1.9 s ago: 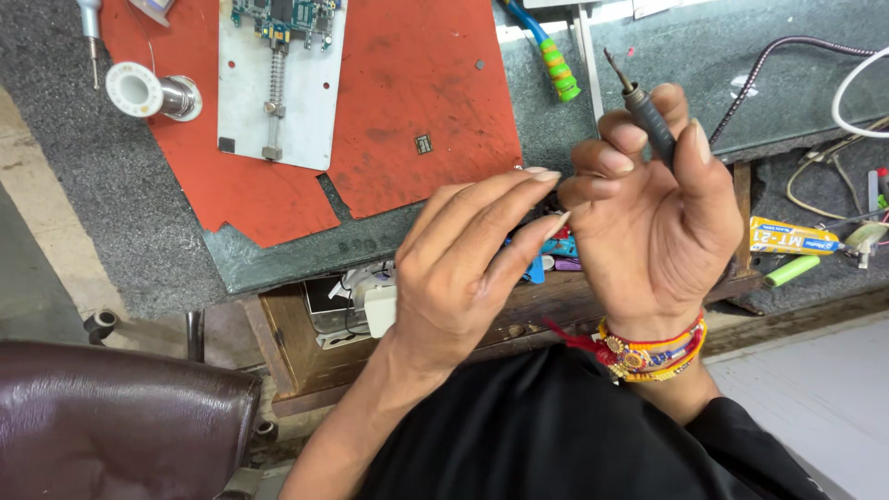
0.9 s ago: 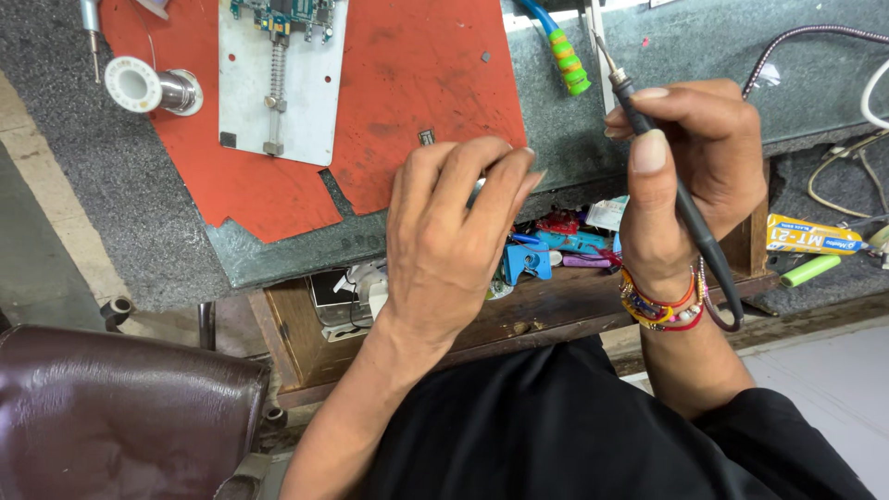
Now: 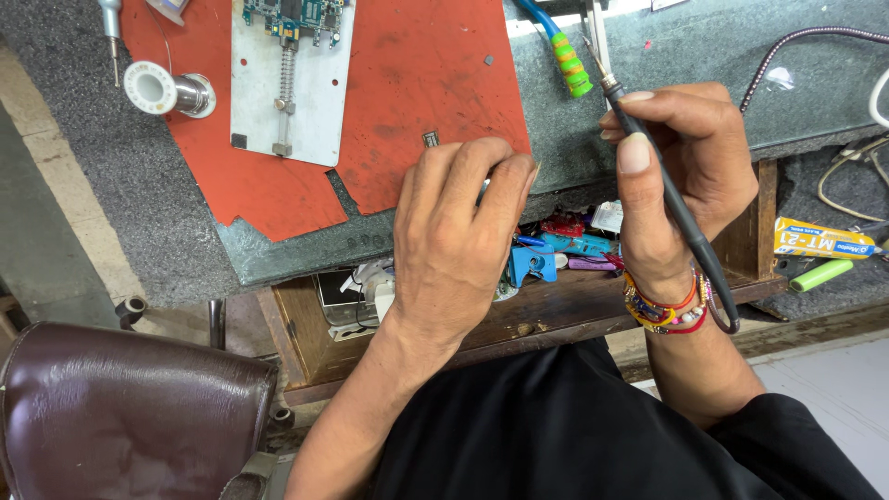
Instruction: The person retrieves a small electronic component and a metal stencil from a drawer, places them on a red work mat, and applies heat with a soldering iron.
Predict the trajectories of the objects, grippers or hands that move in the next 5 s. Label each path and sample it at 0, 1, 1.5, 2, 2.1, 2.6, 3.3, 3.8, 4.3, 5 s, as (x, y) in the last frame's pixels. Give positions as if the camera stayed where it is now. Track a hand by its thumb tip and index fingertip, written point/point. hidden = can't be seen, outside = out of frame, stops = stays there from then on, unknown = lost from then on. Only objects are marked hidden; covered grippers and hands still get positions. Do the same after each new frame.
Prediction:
black soldering iron: (656, 167) (655, 162) (652, 166) (630, 168) (619, 184) (553, 214) stops
right hand: (635, 136)/(643, 105) (631, 131)/(640, 101) (628, 135)/(637, 105) (597, 132)/(613, 98) (568, 144)/(589, 115) (484, 182)/(479, 157) (478, 187)/(463, 155) stops

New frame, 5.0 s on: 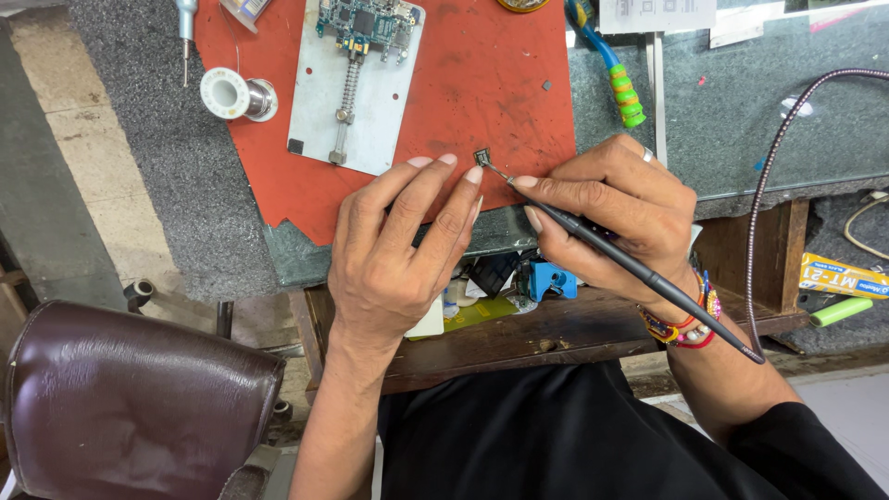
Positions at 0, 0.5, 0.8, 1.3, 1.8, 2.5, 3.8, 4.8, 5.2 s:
black soldering iron: (604, 246) (604, 245) (605, 246) (603, 248) (653, 192) (611, 234) (686, 300) (644, 87) (631, 82)
right hand: (532, 209)/(529, 179) (533, 208)/(529, 178) (532, 208)/(529, 178) (533, 212)/(529, 180) (636, 160)/(616, 149) (558, 182)/(573, 178) (596, 254)/(604, 244) (580, 55)/(578, 15) (571, 57)/(571, 14)

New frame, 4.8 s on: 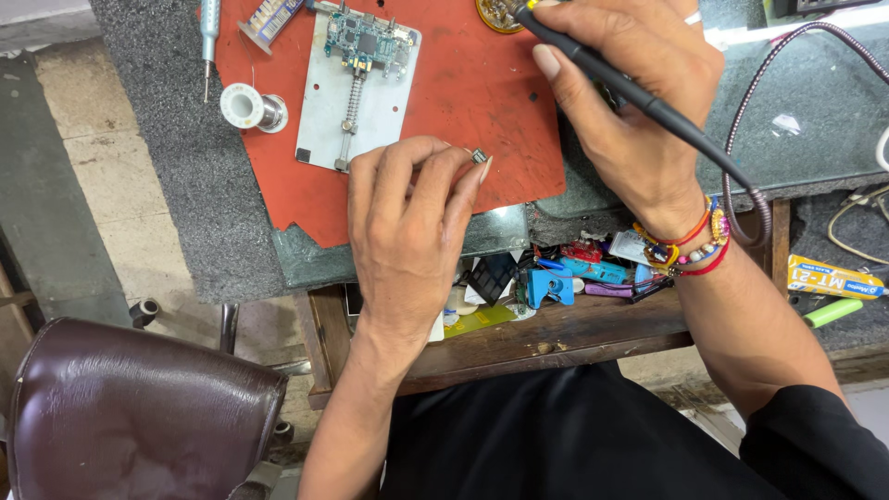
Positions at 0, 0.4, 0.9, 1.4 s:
black soldering iron: (618, 83) (607, 80) (620, 88) (639, 100)
right hand: (562, 59)/(558, 24) (554, 62)/(552, 23) (565, 61)/(559, 29) (582, 62)/(582, 52)

